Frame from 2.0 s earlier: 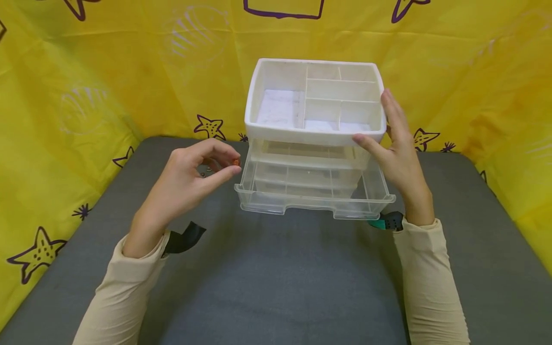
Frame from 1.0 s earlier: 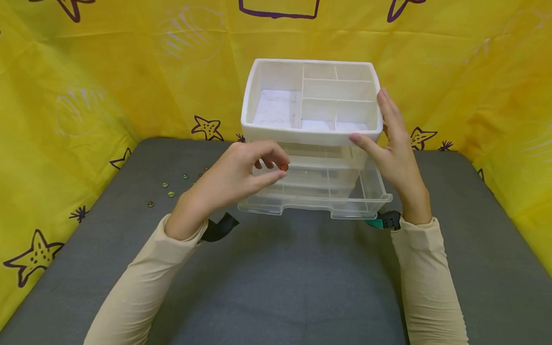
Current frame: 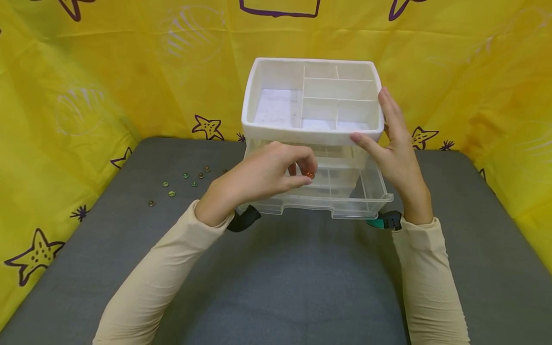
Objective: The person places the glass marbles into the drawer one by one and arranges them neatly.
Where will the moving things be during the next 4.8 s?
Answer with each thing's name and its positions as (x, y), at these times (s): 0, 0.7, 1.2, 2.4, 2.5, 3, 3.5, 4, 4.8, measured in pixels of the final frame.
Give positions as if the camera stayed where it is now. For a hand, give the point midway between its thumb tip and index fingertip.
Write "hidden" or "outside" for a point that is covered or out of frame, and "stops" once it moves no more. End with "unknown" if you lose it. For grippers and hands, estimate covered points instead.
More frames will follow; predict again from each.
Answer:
red glass marble: (310, 175) (312, 184) (312, 188) hidden hidden hidden hidden hidden hidden
left hand: (309, 180) (312, 189) (311, 193) (283, 160) (280, 159) (261, 155) (243, 157) (218, 157) (209, 169)

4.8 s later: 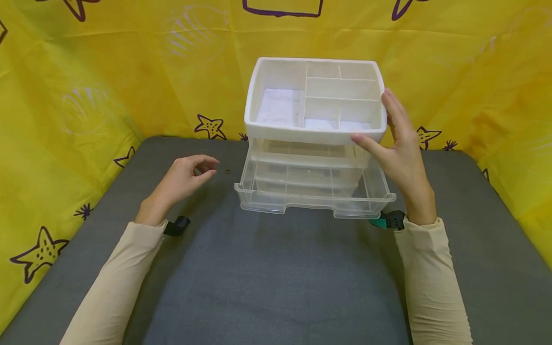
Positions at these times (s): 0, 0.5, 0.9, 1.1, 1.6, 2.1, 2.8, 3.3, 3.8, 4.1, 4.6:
green glass marble: hidden hidden hidden hidden hidden (201, 185) (208, 179) (214, 173) hidden hidden hidden
left hand: (212, 169) (204, 175) (201, 178) (199, 179) (194, 184) (196, 187) (204, 179) (211, 176) (215, 168) (219, 162) (232, 155)

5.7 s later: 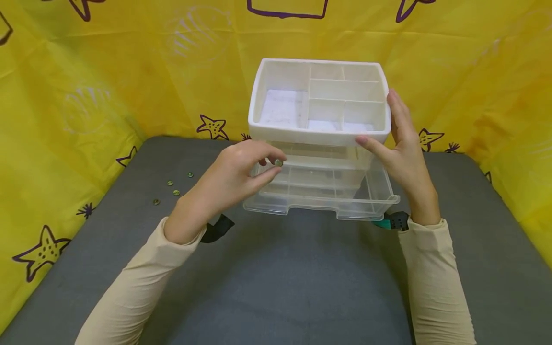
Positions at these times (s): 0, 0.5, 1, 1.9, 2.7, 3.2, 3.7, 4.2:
green glass marble: (279, 163) (286, 171) (288, 176) (288, 180) (320, 195) stops
left hand: (279, 167) (288, 175) (289, 180) (290, 185) (282, 169) (251, 156) (229, 161) (205, 172)

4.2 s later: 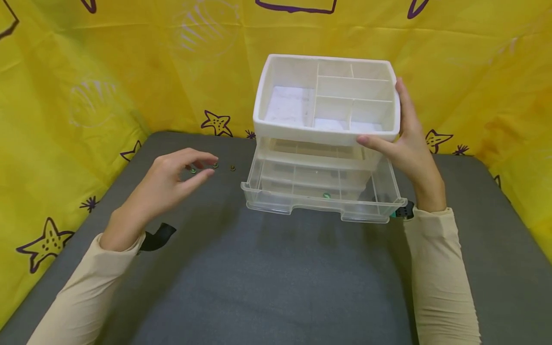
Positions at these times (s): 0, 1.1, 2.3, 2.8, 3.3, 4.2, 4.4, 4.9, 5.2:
olive-green glass marble: hidden hidden hidden hidden (161, 195) (164, 193) (168, 189) (179, 182) hidden
left hand: (209, 168) (170, 182) (160, 188) (158, 190) (159, 196) (162, 195) (165, 192) (178, 185) (189, 182)

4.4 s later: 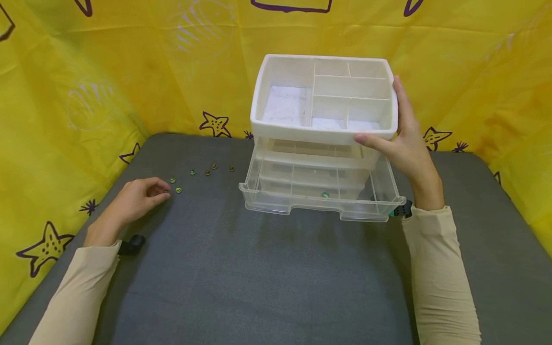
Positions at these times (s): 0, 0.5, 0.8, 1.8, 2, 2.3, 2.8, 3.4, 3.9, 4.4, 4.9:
olive-green glass marble: (166, 191) (177, 184) hidden hidden hidden hidden hidden hidden (285, 164) (297, 169) (305, 174)
left hand: (163, 194) (176, 186) (187, 184) (214, 168) (219, 166) (228, 163) (241, 159) (268, 162) (287, 167) (299, 173) (306, 179)

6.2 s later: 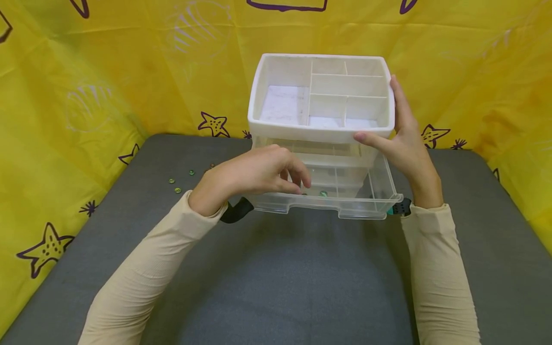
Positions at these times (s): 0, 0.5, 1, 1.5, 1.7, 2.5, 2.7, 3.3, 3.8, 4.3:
left hand: (302, 192) (292, 166) (257, 151) (234, 154) (225, 157) (206, 164) (203, 166) (195, 168) (187, 174) (183, 179)

